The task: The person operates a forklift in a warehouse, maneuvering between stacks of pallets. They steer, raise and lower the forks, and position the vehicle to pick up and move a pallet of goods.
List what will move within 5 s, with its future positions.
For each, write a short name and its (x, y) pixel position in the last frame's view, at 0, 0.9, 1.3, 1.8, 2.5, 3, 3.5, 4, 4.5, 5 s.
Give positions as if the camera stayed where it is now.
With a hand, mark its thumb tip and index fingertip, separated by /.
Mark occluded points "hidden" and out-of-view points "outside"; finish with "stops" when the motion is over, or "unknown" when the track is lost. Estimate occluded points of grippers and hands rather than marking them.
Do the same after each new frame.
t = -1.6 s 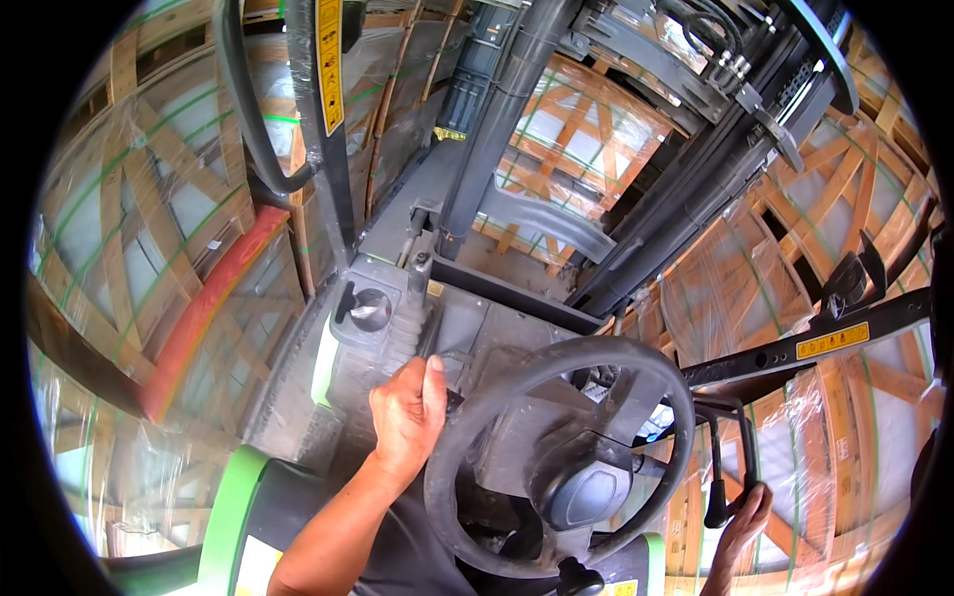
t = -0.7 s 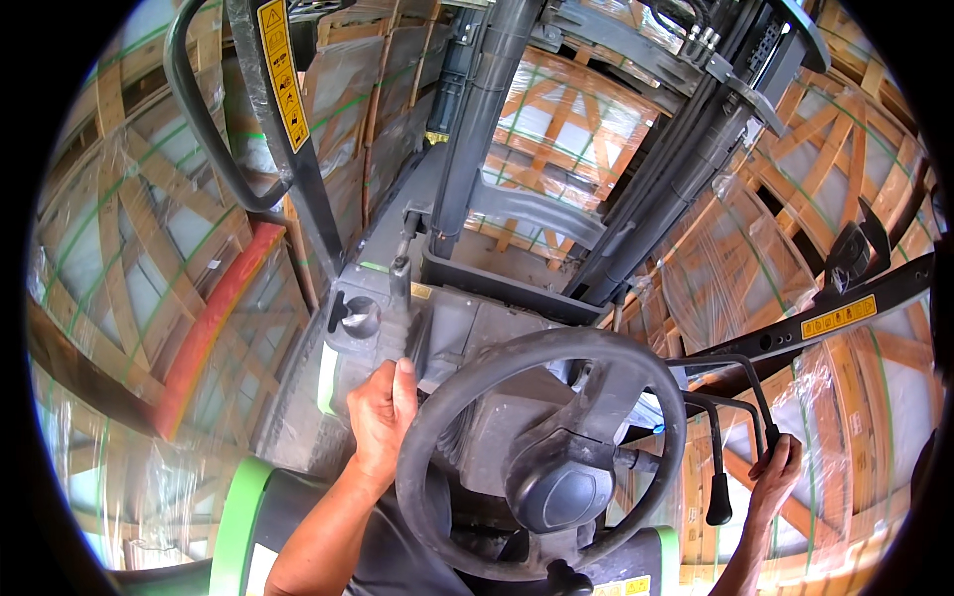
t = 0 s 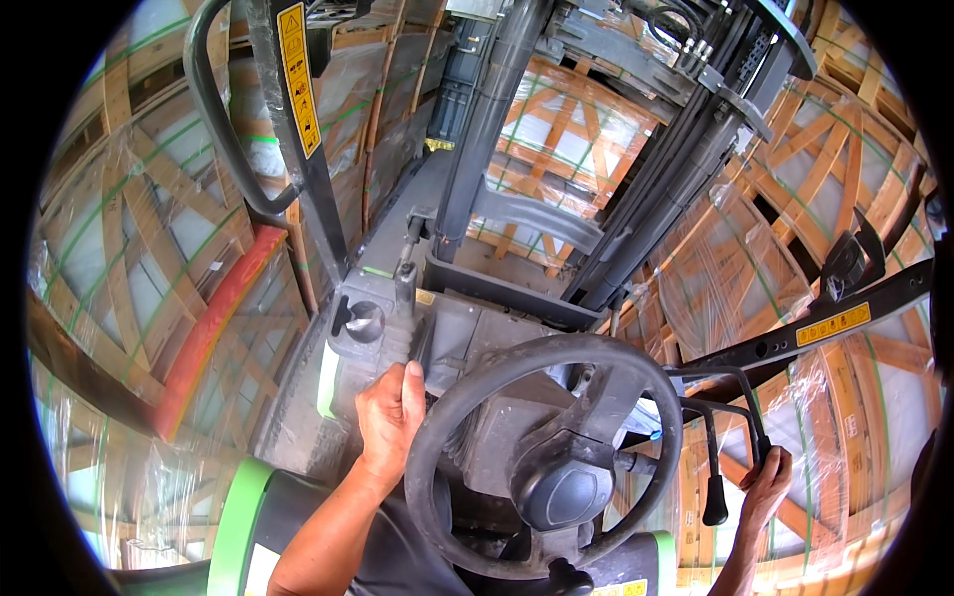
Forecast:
black steering wheel: (546, 457) (546, 457) (546, 457) (562, 463) (560, 468) (539, 456) (528, 471) (509, 492) (505, 495) (494, 518)
black hydraulic control lever: (760, 429) hidden hidden (768, 517) stops
green and gray forklift: (492, 334) (442, 343) (441, 324) (560, 344) (567, 351) (564, 353) (531, 356) (447, 362) (465, 371) (507, 384)
left hand: (415, 367)/(406, 396) (427, 405)/(421, 405) (449, 397)/(444, 405) (408, 405)/(398, 418) (412, 413)/(402, 422) (408, 401)/(400, 420) (387, 408)/(381, 423) (381, 414)/(377, 435) (364, 424)/(362, 447) (353, 442)/(351, 462)
right hand: (780, 447)/(765, 453) (570, 573)/(595, 529) (525, 586)/(531, 572) (535, 570)/(547, 567) (428, 401)/(440, 401) (659, 441)/(662, 436) (391, 396)/(396, 391) outside/(491, 586) (597, 370)/(602, 358) (641, 536)/(637, 535)

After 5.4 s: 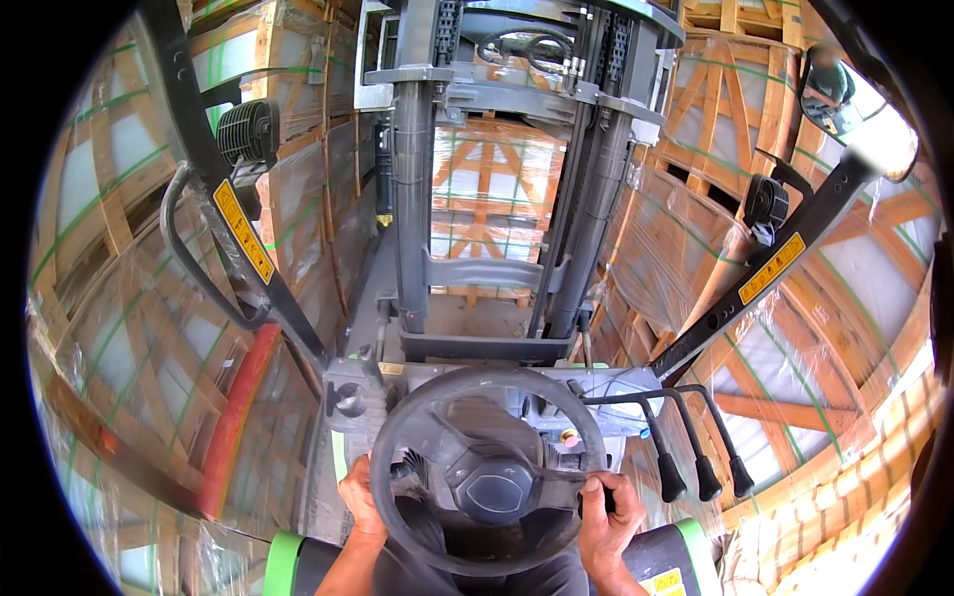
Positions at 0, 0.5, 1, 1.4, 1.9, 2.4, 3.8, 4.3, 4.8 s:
black steering wheel: (490, 472) (489, 475) (491, 476) (496, 479) (491, 479) (485, 483) (431, 533) (418, 560) outside
green and gray forklift: (484, 375) (489, 380) (502, 378) (526, 382) (511, 381) (456, 385) (411, 431) (414, 453) (437, 506)
left hand: (377, 463)/(377, 465) (372, 465)/(371, 473) (371, 467)/(369, 474) (356, 459)/(357, 468) (358, 463)/(359, 472) (372, 462)/(370, 484) (324, 506)/(323, 500) (315, 513)/(318, 526) (331, 560)/(333, 564)
right hand: (588, 483)/(592, 482) (588, 500)/(592, 498) (585, 504)/(591, 501) (574, 511)/(583, 506) (575, 519)/(582, 514) (593, 521)/(591, 517) outside outside outside

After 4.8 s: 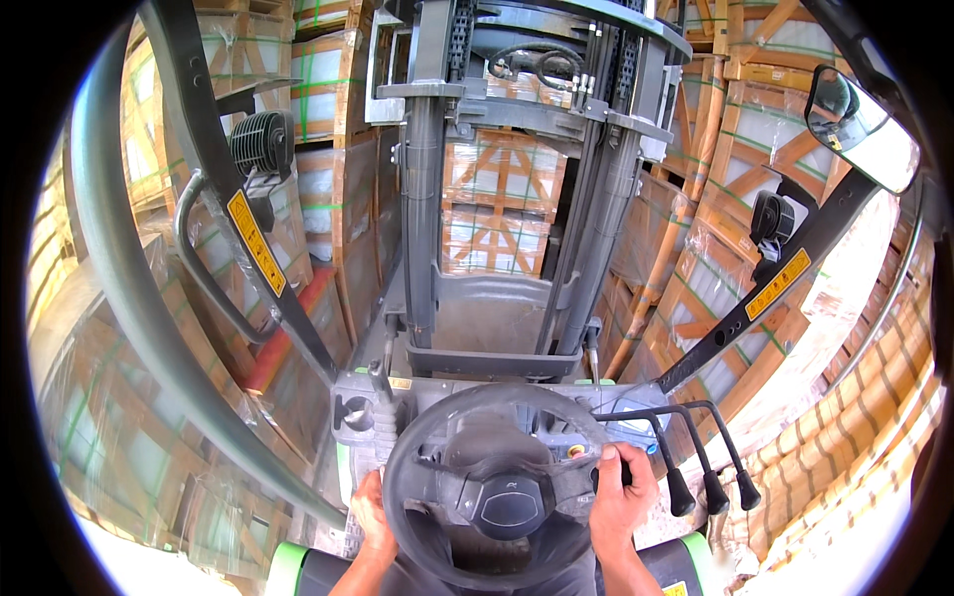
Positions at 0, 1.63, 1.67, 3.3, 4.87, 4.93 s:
black steering wheel: (499, 487) (495, 534) (495, 534) (527, 577) outside outside
green and gray forklift: (492, 392) (542, 473) (540, 473) (533, 547) outside outside
left hand: (390, 476)/(389, 484) (404, 560)/(401, 558) (403, 560)/(402, 559) outside outside outside
right hand: (608, 451)/(607, 453) (631, 521)/(636, 516) (630, 525)/(636, 519) outside outside outside

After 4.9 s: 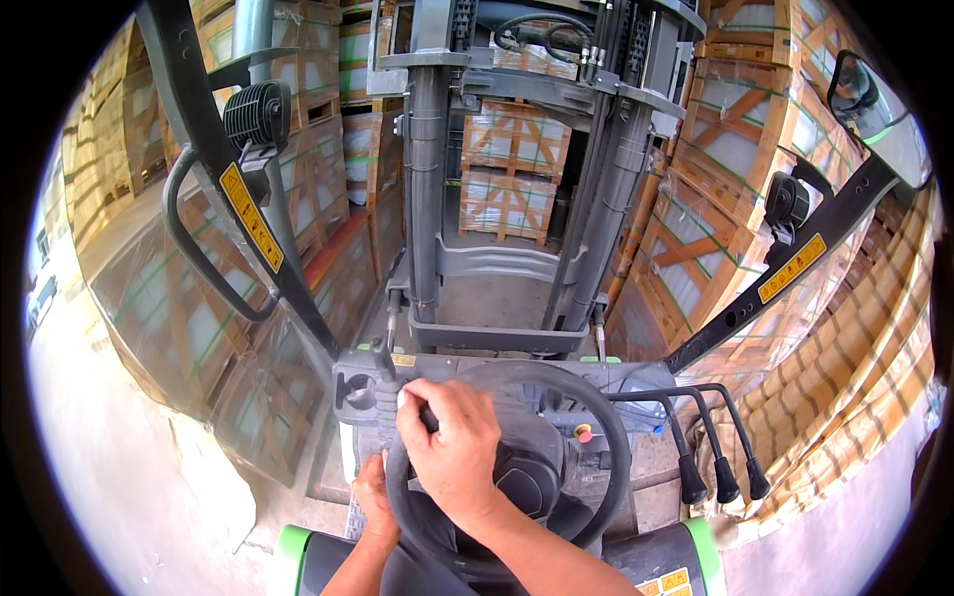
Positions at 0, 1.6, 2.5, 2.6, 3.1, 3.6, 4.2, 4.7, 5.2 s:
black steering wheel: (510, 474) (512, 500) (509, 531) stops
black hydraulic control lever: (683, 451) (683, 451) (709, 550) (711, 548) (732, 503) (734, 480) (723, 490) (723, 502) (720, 527)
green and gray forklift: (499, 370) (502, 431) (506, 459) (504, 465) (503, 490) (504, 503) (504, 513) (508, 512) (513, 523)
left hand: (391, 457)/(388, 472) (384, 514)/(384, 530) (380, 551)/(381, 553) (383, 557)/(380, 561) (384, 574)/(378, 572) (380, 571)/(379, 579) (384, 569)/(384, 580) (383, 568)/(383, 575) (378, 575)/(379, 576)
right hand: (407, 396)/(414, 393) outside (708, 573)/(721, 552) (717, 564)/(726, 545) (746, 512)/(748, 502) (745, 488)/(754, 476) (739, 504)/(749, 495) (734, 516)/(744, 508) (729, 542)/(739, 533)

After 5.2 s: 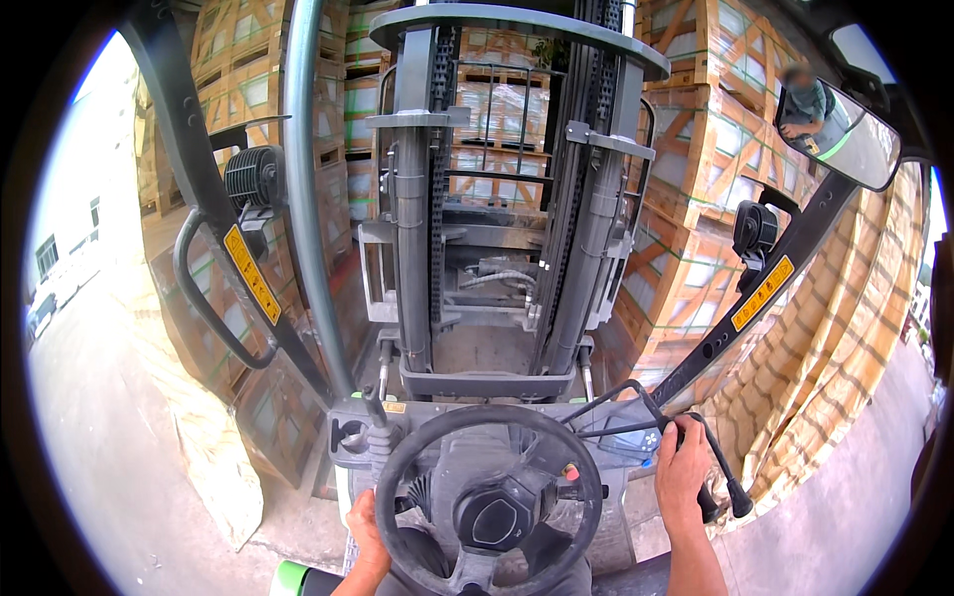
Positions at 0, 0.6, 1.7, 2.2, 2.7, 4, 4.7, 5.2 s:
black hydraulic control lever: (659, 416) (669, 466) (685, 462) (686, 456) (688, 464) (675, 558) stops
black hydraulic control lever: (702, 489) (695, 475) (725, 555) stops
green and gray forklift: (486, 414) (482, 428) (490, 446) (490, 450) (492, 455) (515, 460) (518, 462) (490, 470)
left hand: (379, 500)/(380, 501) (384, 508)/(381, 523) (391, 524)/(389, 543) (388, 528)/(387, 545) (387, 534)/(386, 550) (374, 538)/(369, 540) (374, 529)/(375, 535) (382, 567)/(377, 567)
right hand: (671, 427)/(679, 420) (681, 482)/(688, 474) (695, 471)/(701, 464) (694, 456)/(702, 450) (697, 463)/(705, 456) outside outside outside

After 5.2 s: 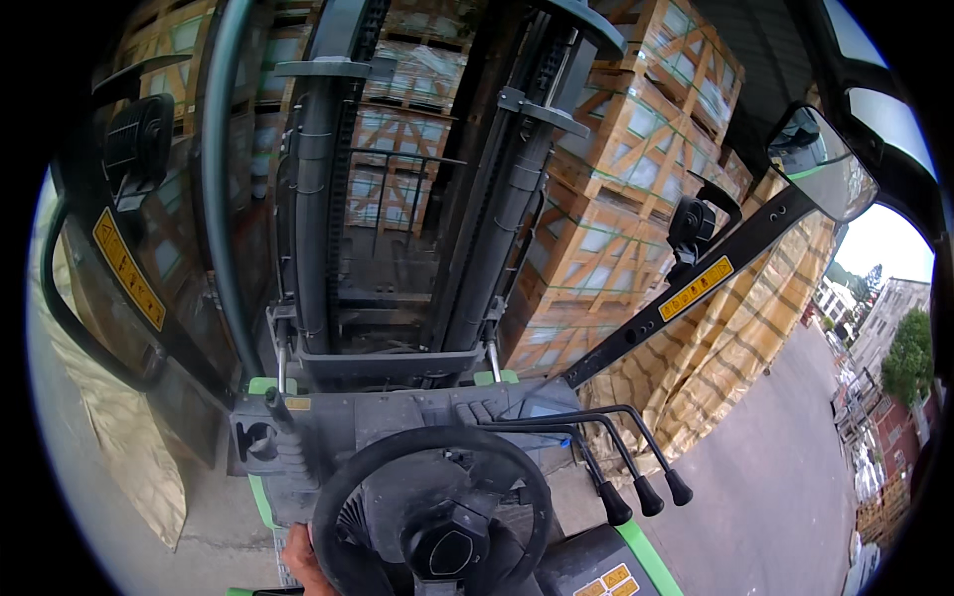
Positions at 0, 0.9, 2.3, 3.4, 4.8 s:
black hydraulic control lever: (599, 480) (599, 480) (599, 496) (596, 531) (597, 537)
green and gray forklift: (402, 414) (384, 417) (400, 446) stops
left hand: (321, 532)/(315, 534) (328, 546)/(317, 550) (296, 496)/(299, 511) (295, 499)/(299, 517) (298, 504)/(304, 523)
right hand: outside (494, 575)/(490, 574) (595, 515)/(597, 500) (596, 547)/(596, 532) (597, 549)/(597, 535)

